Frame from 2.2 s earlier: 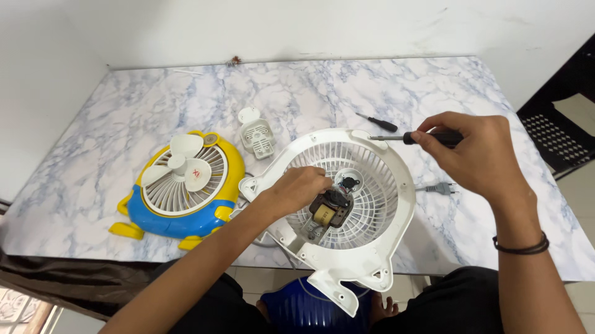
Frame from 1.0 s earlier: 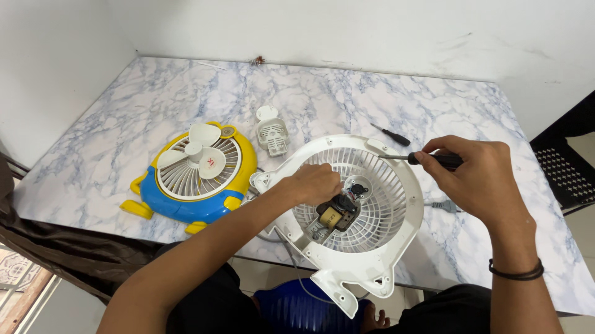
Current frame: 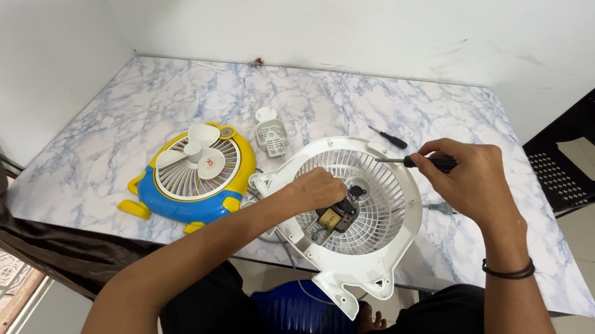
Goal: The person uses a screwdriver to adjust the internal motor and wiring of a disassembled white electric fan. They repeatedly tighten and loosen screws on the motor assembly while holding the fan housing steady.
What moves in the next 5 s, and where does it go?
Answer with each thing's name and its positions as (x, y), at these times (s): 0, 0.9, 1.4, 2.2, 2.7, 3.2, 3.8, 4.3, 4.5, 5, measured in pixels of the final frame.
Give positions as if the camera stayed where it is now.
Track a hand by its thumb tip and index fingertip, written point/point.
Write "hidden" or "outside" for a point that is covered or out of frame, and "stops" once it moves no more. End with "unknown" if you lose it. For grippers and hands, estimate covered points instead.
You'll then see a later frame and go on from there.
left hand: (331, 191)/(329, 192) (326, 189)/(324, 191) (341, 195)/(324, 190) (332, 190)/(326, 187) (343, 195)/(329, 186) (332, 189)/(330, 190) (329, 188)/(334, 188) (335, 193)/(326, 191) (346, 193)/(324, 190) (327, 190)/(324, 190)

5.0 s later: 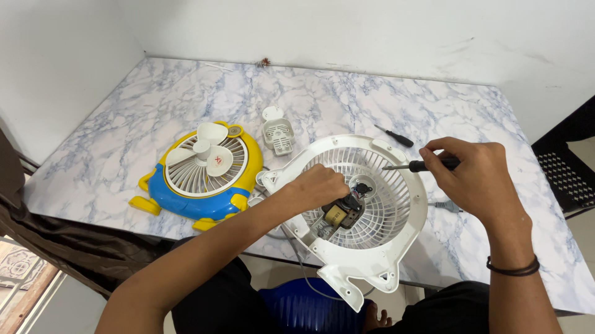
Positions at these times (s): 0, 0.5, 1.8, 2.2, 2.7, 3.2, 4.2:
left hand: (333, 189)/(330, 190) (353, 193)/(336, 191) (341, 191)/(335, 189) (348, 189)/(338, 184) (338, 188)/(336, 189) (355, 193)/(336, 190) (339, 190)/(337, 191)

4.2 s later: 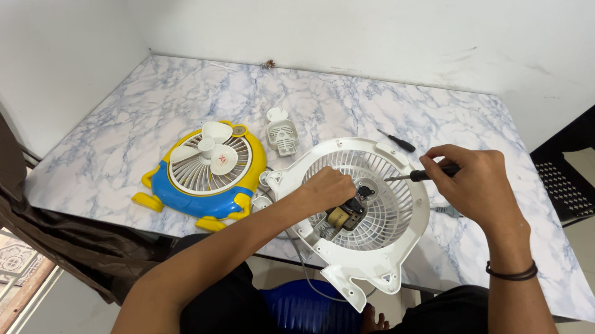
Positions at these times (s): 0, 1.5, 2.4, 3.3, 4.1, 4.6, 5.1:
large black-handled screwdriver: (421, 175) (389, 198) (410, 181) (393, 196) (381, 199) (377, 192) (379, 189)
left hand: (341, 191)/(338, 192) (248, 182)/(253, 178) (266, 183)/(264, 184) (342, 194)/(366, 189) (338, 197)/(359, 192) (335, 196)/(355, 190) (338, 199)/(355, 190)
right hand: (426, 162)/(429, 157) (391, 205)/(403, 198) (417, 191)/(430, 183) (392, 195)/(396, 189) (377, 191)/(400, 205) (372, 182)/(403, 185) (374, 185)/(395, 186)

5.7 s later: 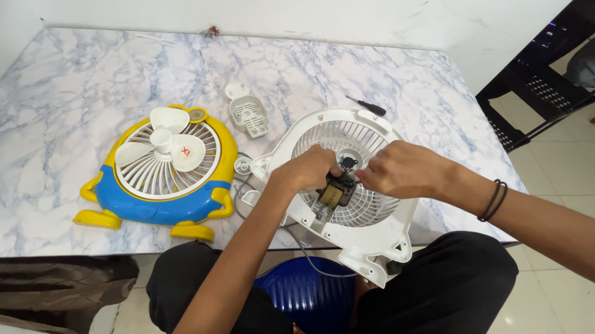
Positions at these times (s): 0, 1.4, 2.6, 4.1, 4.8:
large black-handled screwdriver: (359, 178) (370, 163) (366, 173) (368, 169) (366, 168)
right hand: (364, 175)/(375, 172) (402, 122)/(382, 146) (379, 139)/(373, 159) (379, 143)/(368, 147) (374, 141)/(365, 148)

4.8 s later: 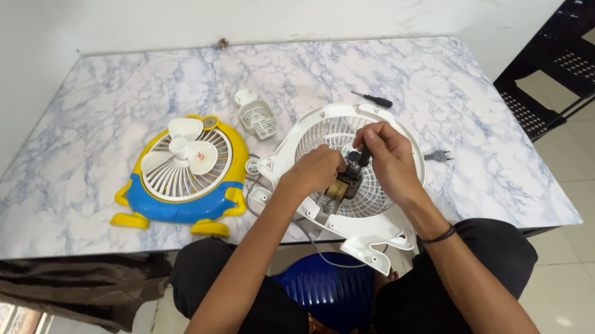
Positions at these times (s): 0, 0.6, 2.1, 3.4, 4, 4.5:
left hand: (331, 172)/(342, 168) (332, 170)/(340, 170) (334, 169)/(340, 169) (332, 170)/(339, 168) (334, 170)/(340, 168) (364, 164)/(355, 115)
right hand: (369, 132)/(362, 140) (367, 128)/(383, 146) (366, 142)/(370, 140) (363, 129)/(359, 130) (363, 142)/(366, 130) (372, 144)/(365, 132)

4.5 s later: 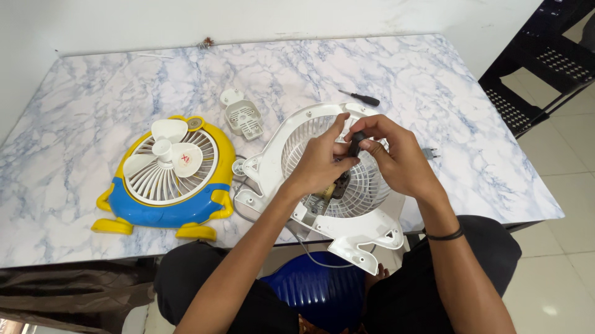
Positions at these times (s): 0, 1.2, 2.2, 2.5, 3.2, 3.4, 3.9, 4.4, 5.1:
left hand: (355, 163)/(344, 114) (364, 164)/(359, 150) (361, 164)/(357, 152) (360, 168)/(357, 155) (355, 163)/(359, 151) (362, 168)/(351, 153) (360, 166)/(353, 156) (359, 167)/(349, 152) (358, 169)/(360, 151)
right hand: (361, 142)/(354, 130) (362, 141)/(363, 117) (360, 145)/(358, 124) (357, 145)/(355, 128) (359, 151)/(353, 124) (352, 153)/(356, 135) (358, 152)/(357, 139) (356, 158)/(349, 145) (360, 156)/(351, 135)

